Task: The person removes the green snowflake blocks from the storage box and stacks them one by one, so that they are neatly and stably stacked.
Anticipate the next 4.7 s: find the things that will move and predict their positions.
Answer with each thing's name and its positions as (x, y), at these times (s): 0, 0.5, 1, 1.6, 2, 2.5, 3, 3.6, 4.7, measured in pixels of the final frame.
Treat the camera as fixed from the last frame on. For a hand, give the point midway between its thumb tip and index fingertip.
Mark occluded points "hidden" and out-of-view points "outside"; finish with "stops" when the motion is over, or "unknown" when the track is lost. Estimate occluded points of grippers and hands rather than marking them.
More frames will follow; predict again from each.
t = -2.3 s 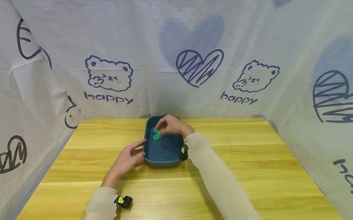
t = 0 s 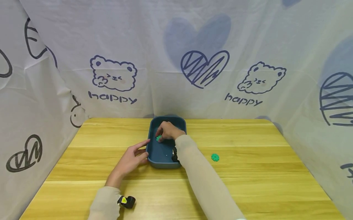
green snowflake block: (159, 139) (158, 140) (157, 140) (159, 139) (159, 139) (159, 138) (158, 136) (162, 130) (192, 134)
right hand: (157, 138) (157, 138) (156, 138) (157, 138) (157, 138) (157, 138) (157, 136) (160, 131) (188, 135)

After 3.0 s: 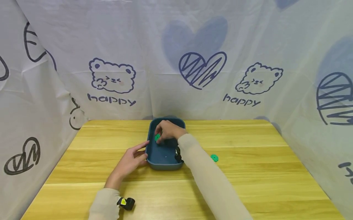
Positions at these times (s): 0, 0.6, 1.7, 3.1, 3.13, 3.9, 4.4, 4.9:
green snowflake block: (158, 137) (161, 131) (191, 134) (217, 148) (217, 148) (216, 151) (216, 153) (216, 155)
right hand: (156, 138) (160, 132) (187, 135) (212, 147) (212, 147) (212, 150) (212, 152) (211, 154)

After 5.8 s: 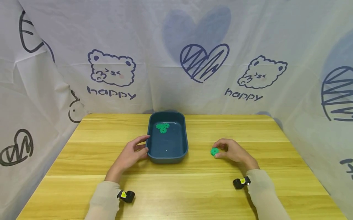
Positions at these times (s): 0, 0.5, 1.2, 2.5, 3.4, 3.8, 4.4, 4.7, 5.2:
right hand: (211, 150) (210, 151) (210, 151) (202, 138) (166, 125) (162, 124) stops

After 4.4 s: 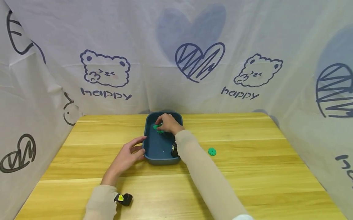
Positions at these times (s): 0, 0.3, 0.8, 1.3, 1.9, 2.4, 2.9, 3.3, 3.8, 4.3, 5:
green snowflake block: (158, 128) (158, 128) (158, 128) (158, 129) (159, 130) (157, 127) (162, 122) (169, 123) (181, 129) (198, 135) (207, 141)
right hand: (157, 126) (158, 126) (157, 127) (157, 129) (157, 129) (155, 126) (160, 122) (166, 124) (178, 129) (193, 135) (203, 141)

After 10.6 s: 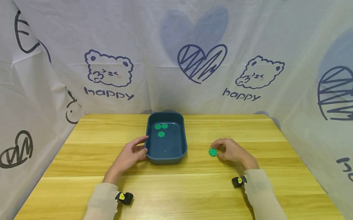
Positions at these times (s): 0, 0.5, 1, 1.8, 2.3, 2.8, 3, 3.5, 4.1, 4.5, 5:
right hand: (211, 149) (211, 150) (206, 142) (170, 129) (160, 128) (159, 131) (160, 132) (160, 133) (159, 135) stops

